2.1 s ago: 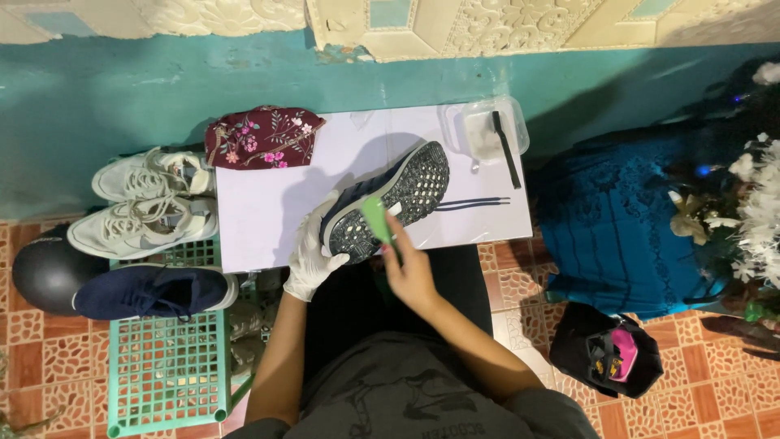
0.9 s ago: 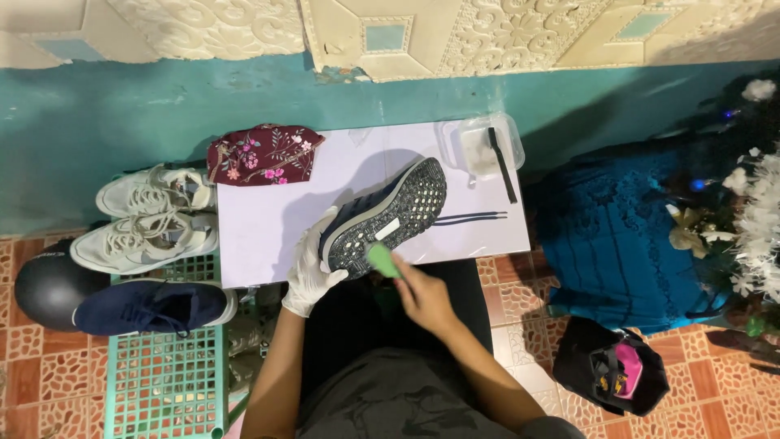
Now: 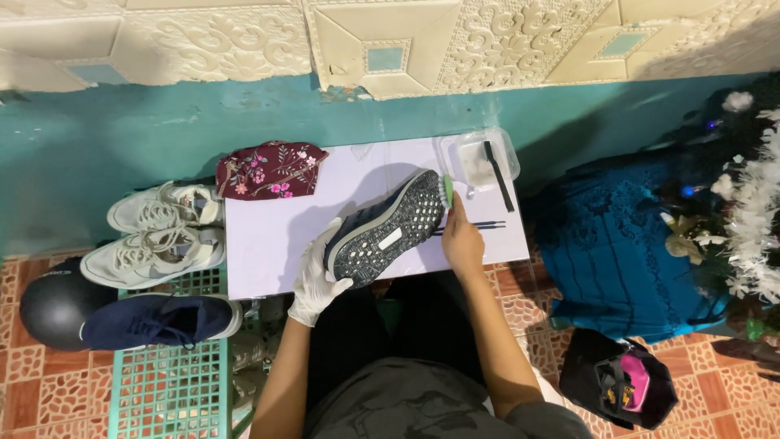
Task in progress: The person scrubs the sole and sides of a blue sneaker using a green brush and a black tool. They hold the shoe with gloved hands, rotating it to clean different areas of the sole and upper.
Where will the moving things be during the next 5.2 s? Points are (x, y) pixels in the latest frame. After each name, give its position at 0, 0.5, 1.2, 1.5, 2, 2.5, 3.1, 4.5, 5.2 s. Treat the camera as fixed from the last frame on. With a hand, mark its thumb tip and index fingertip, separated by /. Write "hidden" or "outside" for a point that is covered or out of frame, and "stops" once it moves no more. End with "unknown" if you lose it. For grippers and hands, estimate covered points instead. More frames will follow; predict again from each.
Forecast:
navy blue sneaker: (385, 230) (389, 229) (388, 232) (385, 234) (388, 231) (388, 218) (382, 207) (387, 224) (387, 221)
green brush: (448, 195) (389, 267) (398, 214) (424, 178) (452, 188) (427, 235) (357, 278) (441, 169) (399, 264)
left hand: (358, 282)/(341, 225) (361, 285)/(340, 226) (363, 282)/(341, 225) (363, 285)/(342, 227) (363, 282)/(341, 224) (364, 267)/(343, 221) (348, 249)/(337, 210) (361, 262)/(348, 225) (357, 253)/(347, 217)
right hand: (447, 217)/(450, 194) (402, 289)/(398, 260) (418, 231)/(407, 216) (439, 198)/(433, 183) (457, 208)/(455, 192) (407, 264)/(431, 232) (371, 304)/(363, 277) (449, 189)/(446, 168) (388, 305)/(403, 269)

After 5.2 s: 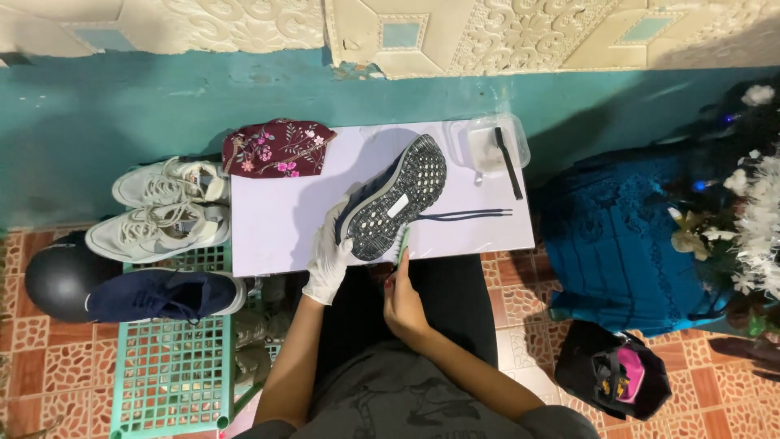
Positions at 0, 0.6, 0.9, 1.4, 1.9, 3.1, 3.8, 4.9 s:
navy blue sneaker: (391, 200) (401, 208) (418, 213) (418, 214) (418, 215) (422, 221) (408, 211) (406, 219)
green brush: (401, 246) (393, 243) (382, 255) (430, 217) (425, 211) (456, 212) (444, 223) (429, 214)
left hand: (359, 231)/(351, 195) (376, 279)/(352, 208) (376, 282)/(365, 209) (376, 279)/(377, 214) (378, 281)/(374, 216) (401, 277)/(332, 250) (386, 258)/(387, 227) (383, 284)/(385, 241)
right hand: (388, 286)/(405, 251) (410, 275)/(402, 242) (401, 275)/(390, 259) (436, 248)/(431, 228) (433, 244)/(427, 222) (461, 241)/(460, 213) (454, 247)/(453, 229) (426, 240)/(427, 238)

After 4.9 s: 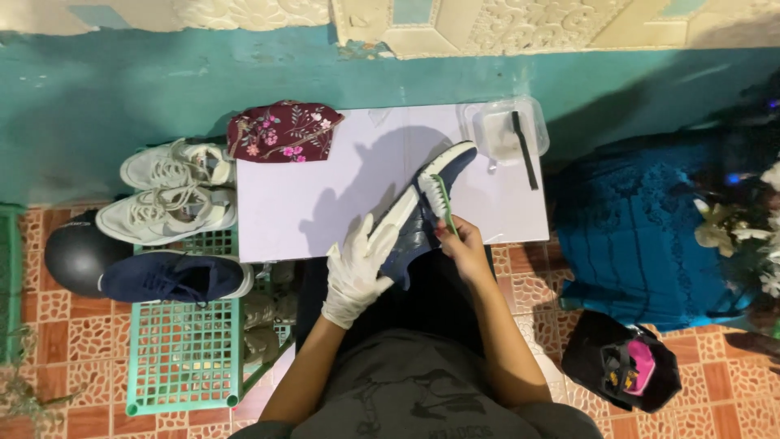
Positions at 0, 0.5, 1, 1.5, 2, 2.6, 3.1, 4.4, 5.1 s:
navy blue sneaker: (418, 210) (414, 221) (366, 202) (379, 187) (400, 202) stops
green brush: (442, 205) (430, 220) (502, 201) (524, 211) (409, 230) (420, 220) (427, 207) (393, 228) (446, 189)
left hand: (393, 275)/(396, 233) (395, 275)/(389, 237) (344, 253)/(317, 245) (360, 230)/(326, 219) (376, 247)/(335, 201) (375, 249)/(343, 206) stops
right hand: (438, 232)/(439, 230) (426, 249)/(435, 250) (487, 237)/(484, 231) (508, 233)/(503, 230) (415, 247)/(412, 247) (423, 240)/(425, 240) (431, 229)/(435, 225) (404, 249)/(410, 237) (450, 213)/(466, 180)

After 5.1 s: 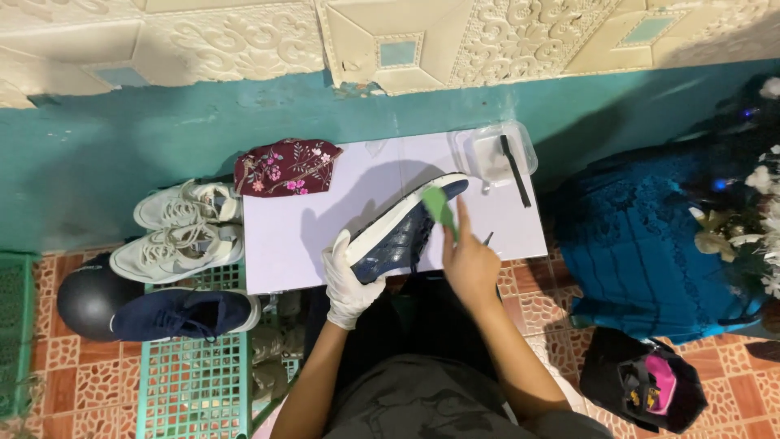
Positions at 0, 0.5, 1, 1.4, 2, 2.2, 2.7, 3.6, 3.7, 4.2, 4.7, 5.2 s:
green brush: (441, 211) (461, 189) (476, 188) (457, 192) (432, 196) (393, 224) (414, 202) (433, 191) (394, 221) (465, 182) (378, 272) (405, 247)
left hand: (377, 276)/(347, 236) (376, 275)/(345, 236) (377, 276)/(346, 237) (377, 275)/(346, 235) (380, 276)/(341, 234) (379, 277)/(335, 236) (381, 276)/(321, 242) (383, 275)/(328, 239) (382, 273)/(329, 237) (382, 276)/(343, 237) stops
right hand: (447, 233)/(460, 202) (470, 215)/(465, 192) (484, 214)/(481, 191) (461, 224)/(462, 200) (445, 222)/(438, 200) (412, 254)/(397, 232) (432, 233)/(417, 208) (444, 220)/(434, 197) (412, 252)/(395, 231) (466, 212)/(471, 178) (400, 294)/(387, 275) (418, 268)/(407, 250)

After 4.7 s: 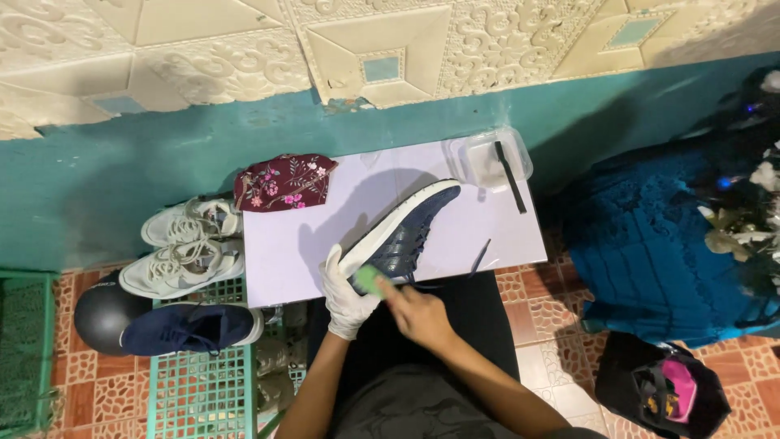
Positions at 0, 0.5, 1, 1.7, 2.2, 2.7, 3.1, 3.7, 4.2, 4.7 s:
green brush: (372, 283) (398, 257) (386, 256) (430, 215) (430, 224) (430, 235) (430, 237) (426, 230) (447, 223) (431, 236)
left hand: (382, 282)/(339, 251) (376, 287)/(339, 250) (360, 274)/(333, 230) (349, 247)/(334, 214) (350, 248)/(336, 213) (350, 256)/(334, 216) (348, 259)/(332, 218) (350, 262)/(333, 220) stops
right hand: (394, 304)/(380, 286) (411, 277)/(399, 260) (406, 280)/(392, 260) (441, 239)/(433, 218) (434, 251)/(430, 228) (448, 247)/(436, 226) (444, 251)/(436, 229) (436, 251)/(432, 228) (458, 242)/(455, 218) (442, 253)/(435, 234)

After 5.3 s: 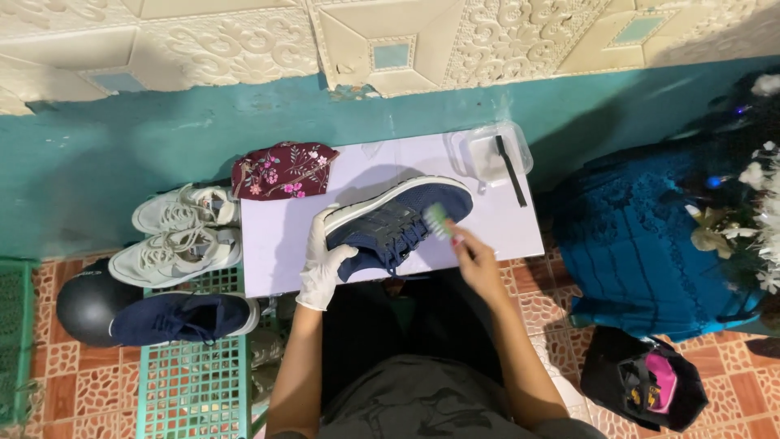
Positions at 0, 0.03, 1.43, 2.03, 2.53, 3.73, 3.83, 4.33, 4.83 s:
navy blue sneaker: (395, 223) (395, 223) (392, 248) (397, 245) (385, 244) (390, 213) (389, 214) (390, 220) (394, 220)
green brush: (441, 224) (435, 228) (465, 216) (485, 210) (473, 219) (499, 145) (511, 145) (468, 187) (383, 241)
left hand: (357, 250)/(338, 207) (357, 250)/(338, 207) (364, 281)/(308, 233) (354, 270)/(321, 244) (358, 266)/(313, 230) (382, 273)/(339, 222) (381, 274)/(339, 219) (367, 280)/(338, 232) (375, 281)/(345, 226)
right hand: (454, 241)/(448, 221) (448, 244)/(441, 226) (475, 230)/(474, 206) (488, 237)/(489, 212) (479, 240)/(477, 218) (498, 175)/(502, 154) (504, 180)/(512, 154) (471, 221)/(468, 196) (409, 261)/(393, 244)

